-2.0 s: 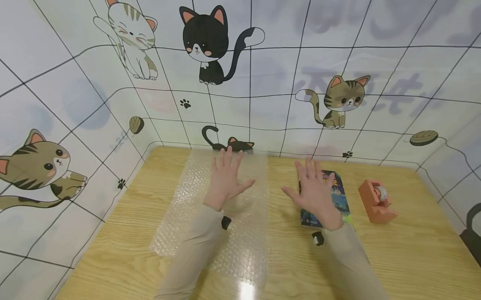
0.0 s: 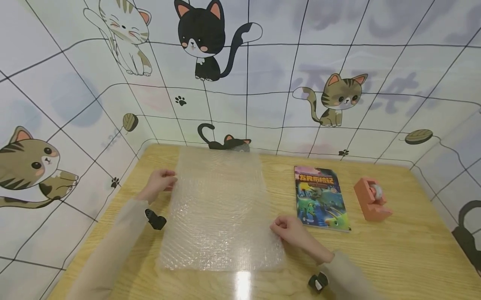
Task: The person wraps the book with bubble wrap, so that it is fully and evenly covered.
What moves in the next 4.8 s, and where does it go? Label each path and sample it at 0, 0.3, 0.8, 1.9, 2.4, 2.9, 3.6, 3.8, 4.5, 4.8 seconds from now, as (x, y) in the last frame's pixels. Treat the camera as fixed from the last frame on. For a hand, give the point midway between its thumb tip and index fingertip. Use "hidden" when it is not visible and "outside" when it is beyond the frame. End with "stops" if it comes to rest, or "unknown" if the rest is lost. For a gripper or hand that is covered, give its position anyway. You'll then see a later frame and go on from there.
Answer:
clear bubble wrap sheet: (221, 207) (225, 207) (233, 210) (237, 210) stops
left hand: (179, 177) (177, 187) (178, 207) (183, 219) (185, 224) (222, 188) (286, 170) (295, 170) (307, 179) (308, 178)
right hand: (274, 229) (283, 219) (292, 202) (294, 192) (307, 189) (326, 191) (338, 193) (339, 193) stops

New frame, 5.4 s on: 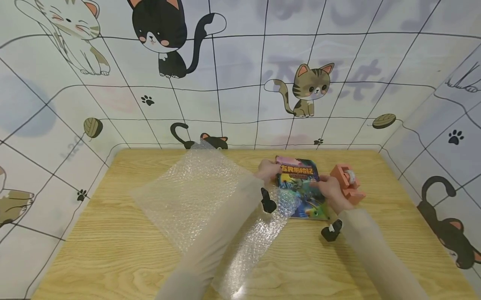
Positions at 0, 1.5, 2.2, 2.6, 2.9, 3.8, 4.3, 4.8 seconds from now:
colorful paperback book: (301, 187) (311, 172) (285, 167) (258, 169) (241, 173) (212, 197) (211, 201) (211, 204)
left hand: (284, 171) (292, 147) (263, 140) (234, 144) (217, 151) (190, 179) (190, 185) (191, 188)
right hand: (319, 181) (328, 166) (309, 160) (284, 161) (267, 165) (238, 188) (235, 192) (233, 193)

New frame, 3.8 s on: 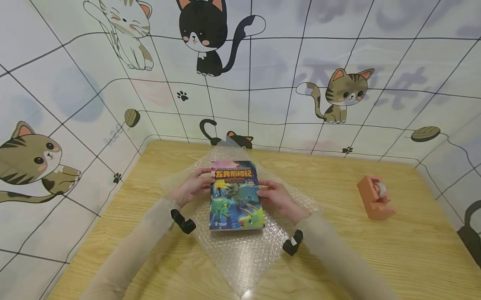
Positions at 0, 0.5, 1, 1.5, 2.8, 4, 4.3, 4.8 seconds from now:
left hand: (215, 175) (214, 180) (215, 183) (218, 191) (225, 194) stops
right hand: (261, 188) (257, 192) (255, 193) (256, 193) (265, 196) (243, 277) (245, 280) (246, 253)

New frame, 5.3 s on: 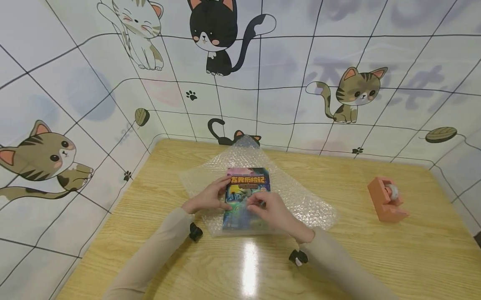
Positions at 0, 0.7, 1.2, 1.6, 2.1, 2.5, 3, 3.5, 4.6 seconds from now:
right hand: (250, 208) (250, 199) (251, 199) (260, 172) (264, 156) (264, 152) (261, 158) (262, 175) (264, 181)

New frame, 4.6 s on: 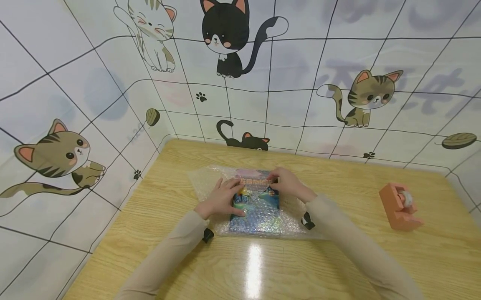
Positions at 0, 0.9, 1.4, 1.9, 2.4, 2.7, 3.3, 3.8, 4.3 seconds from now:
clear bubble wrap sheet: (257, 203) (261, 203) (261, 202) (261, 203) (250, 203) stops
right hand: (272, 183) (328, 203) (335, 215) (325, 199) (281, 190) (258, 194) (246, 204) (242, 212) (262, 205)

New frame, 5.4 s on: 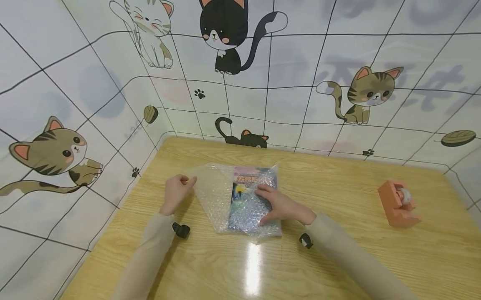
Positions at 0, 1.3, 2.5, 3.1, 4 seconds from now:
clear bubble wrap sheet: (244, 201) (253, 201) stops
left hand: (194, 179) (241, 170) (264, 184) (262, 190) (257, 204)
right hand: (260, 207) (261, 207) (273, 195) (269, 202) (269, 202)

